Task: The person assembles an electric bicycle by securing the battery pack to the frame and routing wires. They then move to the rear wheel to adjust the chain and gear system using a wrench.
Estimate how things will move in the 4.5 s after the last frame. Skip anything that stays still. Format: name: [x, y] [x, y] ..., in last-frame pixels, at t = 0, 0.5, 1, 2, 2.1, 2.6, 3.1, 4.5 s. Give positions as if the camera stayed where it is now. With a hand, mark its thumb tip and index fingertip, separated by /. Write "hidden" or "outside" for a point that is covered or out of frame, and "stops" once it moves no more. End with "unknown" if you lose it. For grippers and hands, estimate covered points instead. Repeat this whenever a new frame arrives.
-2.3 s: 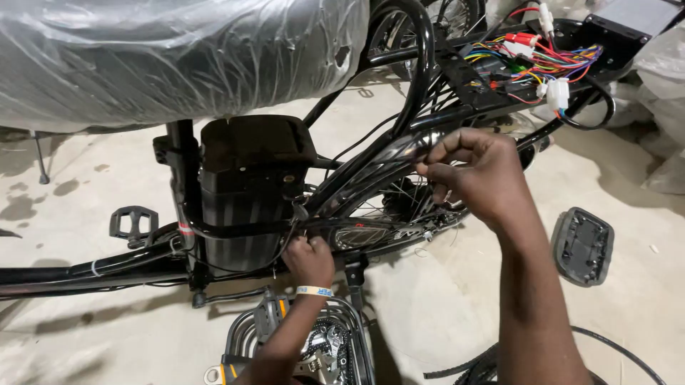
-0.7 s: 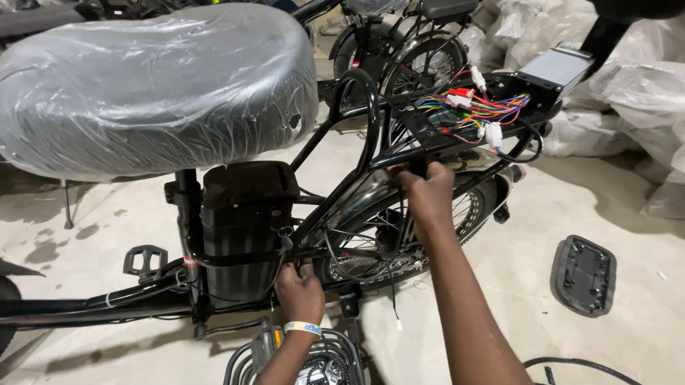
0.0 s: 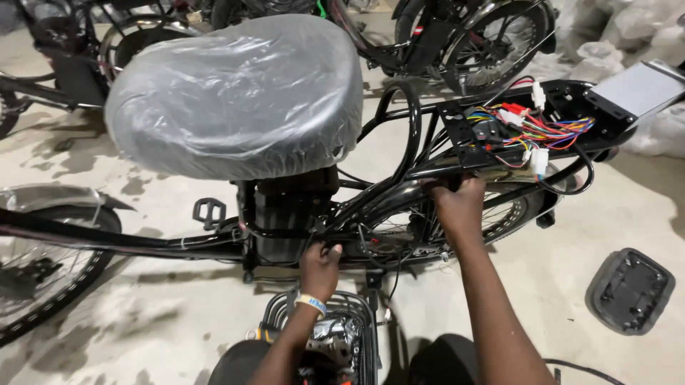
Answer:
thick black cable with yellow, green and blue leads: hidden hidden hidden hidden hidden [439, 168] [455, 146] [484, 111]
left hand: [337, 245]/[330, 240] [348, 262]/[336, 243] [335, 254]/[340, 242] [448, 185]/[421, 173] [436, 186]/[431, 191] [443, 165]/[444, 162] [432, 177]/[437, 172] [443, 166]/[433, 149]
right hand: [433, 181]/[430, 171] [431, 180]/[436, 173] [440, 169]/[443, 164] [434, 175]/[429, 168] [437, 189]/[432, 176] [508, 171]/[500, 160] [504, 112]/[502, 101] [499, 97]/[499, 91]

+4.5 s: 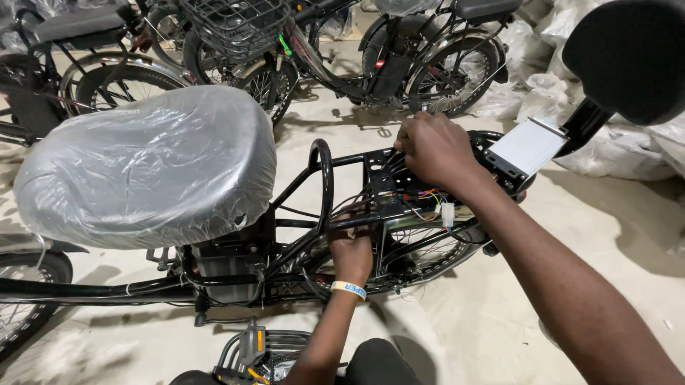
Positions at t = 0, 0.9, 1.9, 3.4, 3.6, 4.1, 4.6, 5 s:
thick black cable with yellow, green and blue leads: [394, 163] [408, 134] [402, 157] [435, 135] stops
left hand: [369, 208]/[360, 193] [381, 196]/[366, 179] [367, 176]/[371, 172] [336, 212]/[350, 189] [343, 206]/[353, 191] [335, 205]/[332, 193] [333, 264]/[303, 235] [276, 307]/[270, 293]
right hand: [404, 150]/[406, 144] [428, 124]/[431, 118] [407, 167]/[405, 160] [380, 298]/[384, 297] [353, 286]/[351, 262] [340, 237]/[337, 222] [313, 206]/[308, 202] [339, 226]/[344, 209]

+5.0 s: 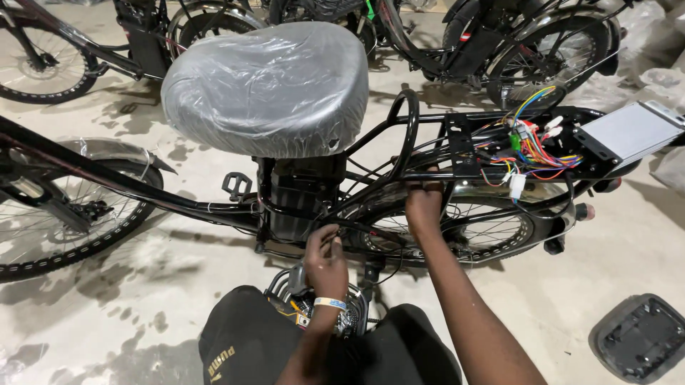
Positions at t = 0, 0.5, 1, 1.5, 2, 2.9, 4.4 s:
thin black wire with small white connector: [398, 263] [398, 263] [398, 263] [398, 263] [398, 263] [398, 263] [402, 236]
left hand: [337, 241]/[335, 227] [318, 242]/[309, 228] [309, 226]/[316, 225] [305, 211]/[308, 212] [316, 213]/[307, 210] [340, 196]/[350, 165] [354, 197]/[360, 184]
right hand: [407, 181]/[415, 166] [361, 200]/[375, 187] [368, 206]/[364, 195] [370, 196]/[375, 180] [414, 166]/[404, 172] [395, 167]/[392, 157] [381, 218]/[390, 216]

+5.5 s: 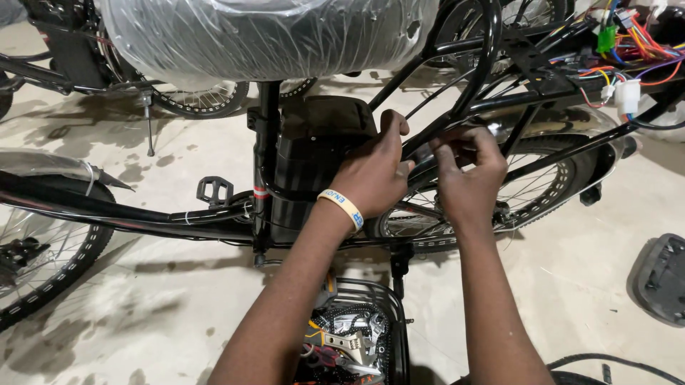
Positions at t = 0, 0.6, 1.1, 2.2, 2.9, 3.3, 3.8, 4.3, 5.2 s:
thin black wire with small white connector: [449, 144] [451, 131] [430, 126] [413, 140] [397, 156] [403, 156] [406, 157] [402, 156] [440, 139]
left hand: [412, 171]/[410, 141] [396, 153]/[406, 134] [399, 125]/[391, 163] [384, 139]/[400, 115] [306, 232]/[316, 223] [340, 238]/[335, 218] [356, 240]/[349, 229] [360, 235]/[357, 246] [343, 251]/[336, 240]
right hand: [439, 143]/[450, 133] [433, 147]/[430, 129] [427, 144]/[427, 113] [429, 139]/[412, 125] [436, 135]/[425, 133] [441, 138]/[429, 136] [443, 141]/[434, 138] [440, 137]/[425, 141] [457, 214]/[443, 214]

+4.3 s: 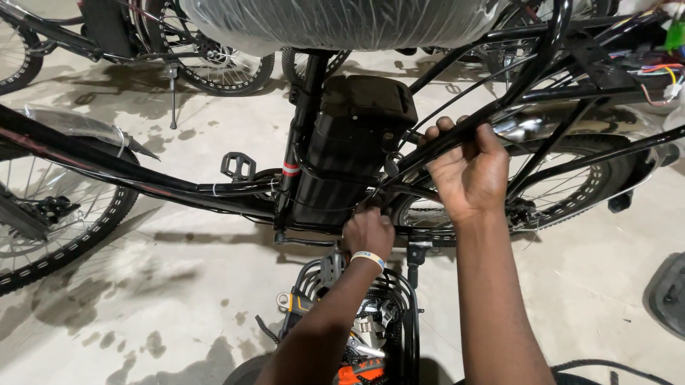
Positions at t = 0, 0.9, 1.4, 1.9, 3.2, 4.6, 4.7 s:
thin black wire with small white connector: [437, 141] [475, 127] stops
left hand: [382, 219]/[378, 230] [364, 234]/[358, 222] [350, 222]/[346, 216] [354, 224]/[359, 218] [369, 227]/[366, 208] [334, 227]/[328, 221] [335, 225]/[328, 219]
right hand: [480, 123]/[465, 127] [482, 206]/[468, 205] [383, 231]/[378, 218] [382, 232]/[381, 217] [392, 213]/[398, 213] [406, 200]/[409, 201] [398, 203]/[398, 200]

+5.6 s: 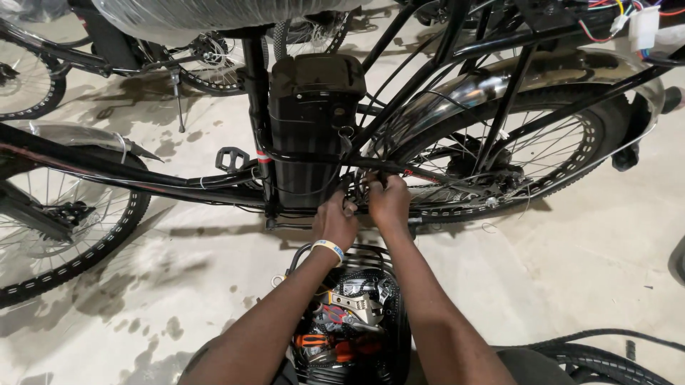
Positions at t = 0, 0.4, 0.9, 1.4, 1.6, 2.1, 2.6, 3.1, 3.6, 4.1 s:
left hand: [345, 206]/[348, 202] [353, 208]/[354, 207] [338, 208]/[341, 203] [346, 201]/[342, 201] [336, 204]/[332, 206] [345, 204]/[347, 196] [347, 201]/[350, 190] [341, 219]/[339, 214] [304, 209]/[304, 215] [308, 191]/[316, 191]
right hand: [375, 179]/[373, 173] [375, 181]/[378, 180] [363, 196]/[365, 186] [358, 191]/[359, 187] [372, 196]/[371, 192] [359, 209]/[360, 201] [350, 210]/[349, 213] [355, 213]/[360, 213] [329, 228]/[337, 237] [331, 189]/[329, 195]

